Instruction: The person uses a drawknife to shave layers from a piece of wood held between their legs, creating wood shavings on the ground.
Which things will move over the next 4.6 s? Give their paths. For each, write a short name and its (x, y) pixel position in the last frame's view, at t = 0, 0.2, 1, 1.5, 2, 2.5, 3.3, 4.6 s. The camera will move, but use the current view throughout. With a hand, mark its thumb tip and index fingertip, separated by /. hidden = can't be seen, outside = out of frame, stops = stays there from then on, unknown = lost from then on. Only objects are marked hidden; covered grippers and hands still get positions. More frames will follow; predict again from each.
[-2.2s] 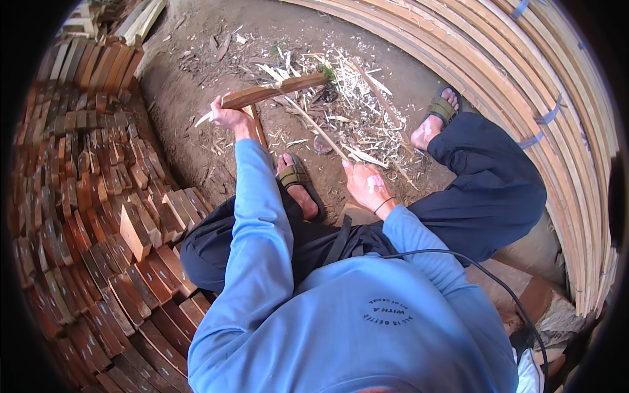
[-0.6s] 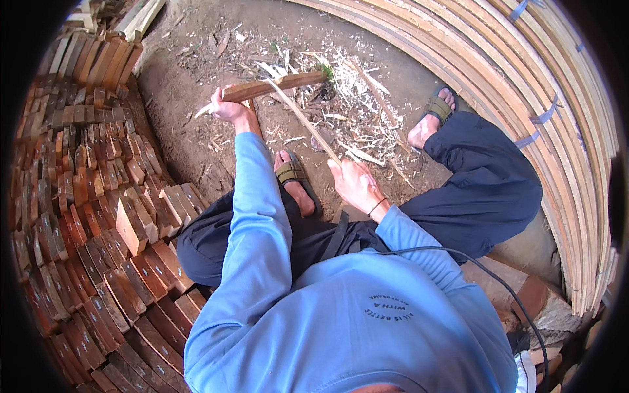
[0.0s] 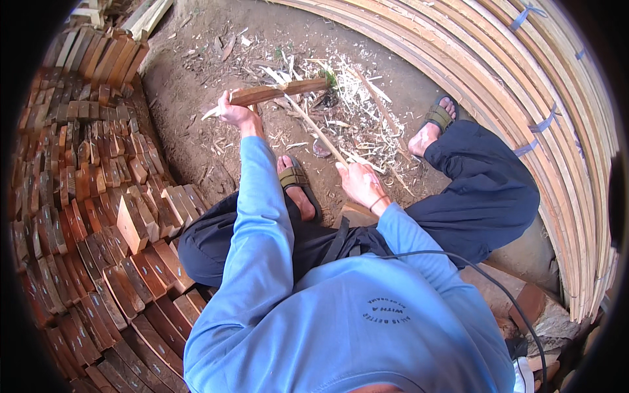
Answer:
brown wooden workpiece with a pointed tip: (274, 91) (273, 90) (274, 92) (275, 89) (272, 91) (273, 90) (274, 87) (281, 68)
long knife with a pale wooden handle: (314, 127) (306, 122) (314, 128) (307, 117) (313, 120) (314, 120) (319, 110) (339, 106)
right hand: (338, 166)/(348, 178) (333, 164)/(343, 176) (338, 166)/(349, 178) (338, 162)/(345, 177) (342, 161)/(351, 177) (340, 163)/(351, 179) (342, 156)/(352, 171) (356, 148)/(362, 146)

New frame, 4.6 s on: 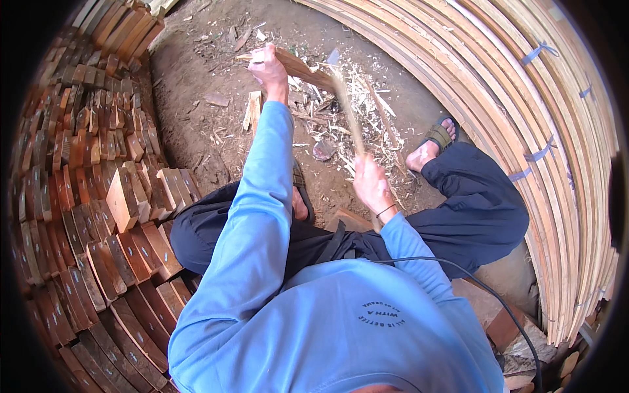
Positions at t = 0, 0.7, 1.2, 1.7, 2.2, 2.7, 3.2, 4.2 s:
brown wooden workpiece with a pointed tip: (297, 68) (292, 71) (286, 76) stops
long knife with a pale wooden handle: (349, 113) (344, 112) (338, 122) (342, 104) (328, 125) (332, 112) (337, 109) (330, 113)
left hand: (268, 46)/(271, 48) (259, 52)/(263, 55) (251, 60)/(255, 61) stops
right hand: (360, 156)/(365, 155) (353, 164)/(355, 165) (349, 168)/(355, 171) (345, 161)/(352, 166) stops

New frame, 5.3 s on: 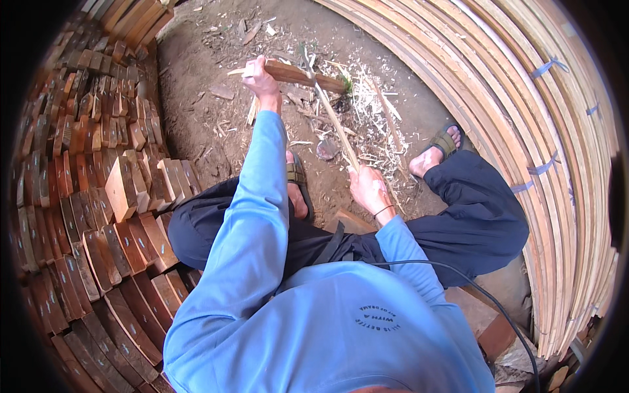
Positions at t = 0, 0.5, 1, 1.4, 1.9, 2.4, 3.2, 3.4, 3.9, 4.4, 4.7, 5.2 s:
brown wooden workpiece with a pointed tip: (294, 76) (296, 72) (291, 73) (295, 72) (292, 74) (293, 72) (288, 74) (293, 73) (292, 72) (291, 75) (293, 75) (340, 88)
long knife with a pale wooden handle: (336, 125) (339, 116) (346, 101) (343, 101) (336, 116) (339, 119) (342, 112) (335, 125) (340, 102) (347, 120) (337, 125) (392, 34)
left hand: (259, 55)/(263, 56) (259, 56)/(264, 59) (257, 58)/(262, 59) (261, 56)/(266, 58) (256, 56)/(262, 59) (258, 55)/(264, 57) (255, 57)/(260, 59) (257, 56)/(262, 58) (256, 56)/(262, 58) (257, 57)/(261, 59) (260, 56)/(266, 57) (350, 46)/(345, 48)
right hand: (351, 167)/(356, 174) (352, 165)/(358, 171) (352, 154)/(357, 163) (349, 160)/(355, 163) (352, 160)/(358, 169) (356, 162)/(359, 172) (353, 161)/(357, 172) (351, 163)/(356, 173) (354, 158)/(354, 171) (358, 162)/(360, 174) (356, 166)/(361, 180) (383, 103)/(394, 103)

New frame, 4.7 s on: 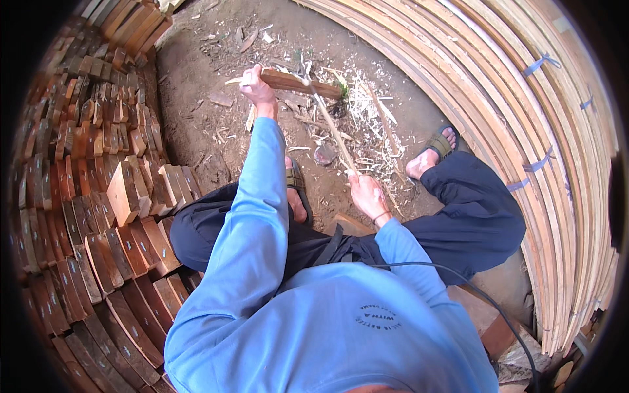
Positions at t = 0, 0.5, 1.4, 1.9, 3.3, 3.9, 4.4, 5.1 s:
brown wooden workpiece with a pointed tip: (290, 83) (335, 94) (374, 83) (366, 85) (345, 92) (297, 73) (297, 80) (325, 85)
long knife with a pale wooden handle: (333, 131) (384, 40) (392, 15) outside (368, 38) (361, 74) (335, 121) (383, 141)
left hand: (258, 64)/(264, 65) (344, 53)/(340, 56) (432, 157)/(424, 136) (556, 156)/(543, 135) (359, 82)/(356, 50) (278, 48)/(268, 49) (254, 61)/(262, 53) (351, 52)/(357, 49)
right hand: (352, 170)/(358, 184) (376, 108)/(387, 107) (411, 64)/(423, 65) (402, 50)/(412, 53) (362, 74)/(367, 71) (360, 110)/(365, 123) (337, 163)/(344, 168) (366, 171)/(368, 175)

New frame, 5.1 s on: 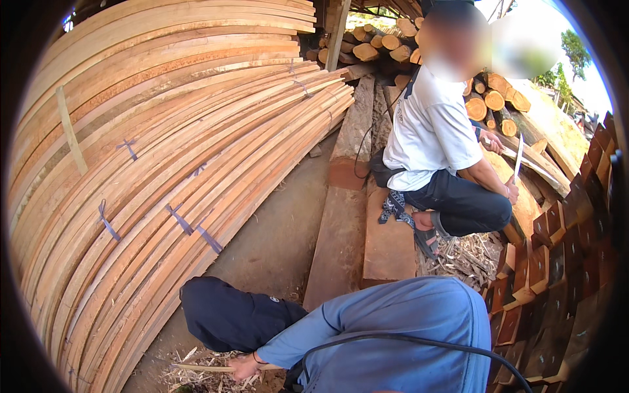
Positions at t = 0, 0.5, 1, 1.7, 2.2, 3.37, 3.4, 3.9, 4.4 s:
long knife with a pale wooden handle: (208, 368) (214, 371) (211, 370) (212, 372) (210, 372) (197, 375) (194, 375) outside outside
left hand: (147, 389)/(144, 382) (147, 391)/(144, 386) outside/(143, 391) outside outside outside outside outside outside
right hand: (237, 379)/(240, 375) (242, 379)/(247, 375) (241, 379)/(241, 372) (239, 381)/(243, 375) (241, 381)/(243, 375) (226, 380)/(229, 377) (224, 382)/(228, 378) outside outside/(231, 392)

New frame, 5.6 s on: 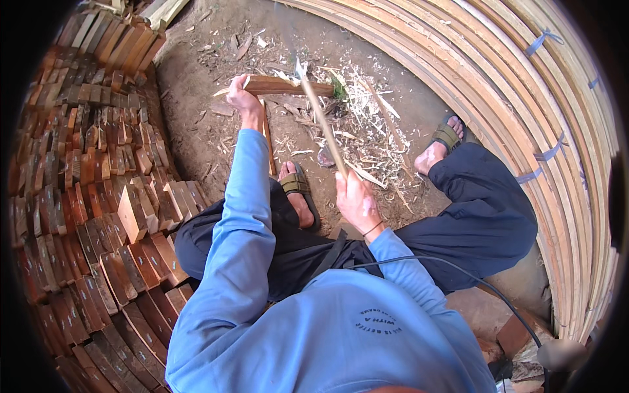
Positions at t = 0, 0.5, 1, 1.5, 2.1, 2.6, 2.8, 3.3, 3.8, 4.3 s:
brown wooden workpiece with a pointed tip: (280, 86) (277, 88) (279, 95) (280, 77) (273, 71) (274, 70) (274, 67) (287, 57) (298, 60) (287, 78)
long knife with a pale wooden handle: (322, 121) (325, 113) (373, 109) (417, 117) (404, 111) (398, 115) (390, 121) (391, 120) (383, 129) (337, 125)
left hand: (239, 78)/(247, 75) (235, 85)/(242, 83) (235, 92)/(241, 91) (230, 58)/(235, 55) (219, 49)/(226, 49) (227, 57)/(229, 47) (238, 49)/(232, 42) (251, 20)/(252, 25) (271, 24)/(260, 23) (259, 58)/(251, 60)
right hand: (340, 176)/(349, 183) (340, 180)/(346, 187) (380, 176)/(382, 178) (401, 181)/(401, 186) (392, 187)/(394, 191) (389, 186)/(391, 189) (385, 186)/(390, 189) (387, 186)/(391, 190) (384, 189)/(386, 194) (357, 179)/(360, 183)

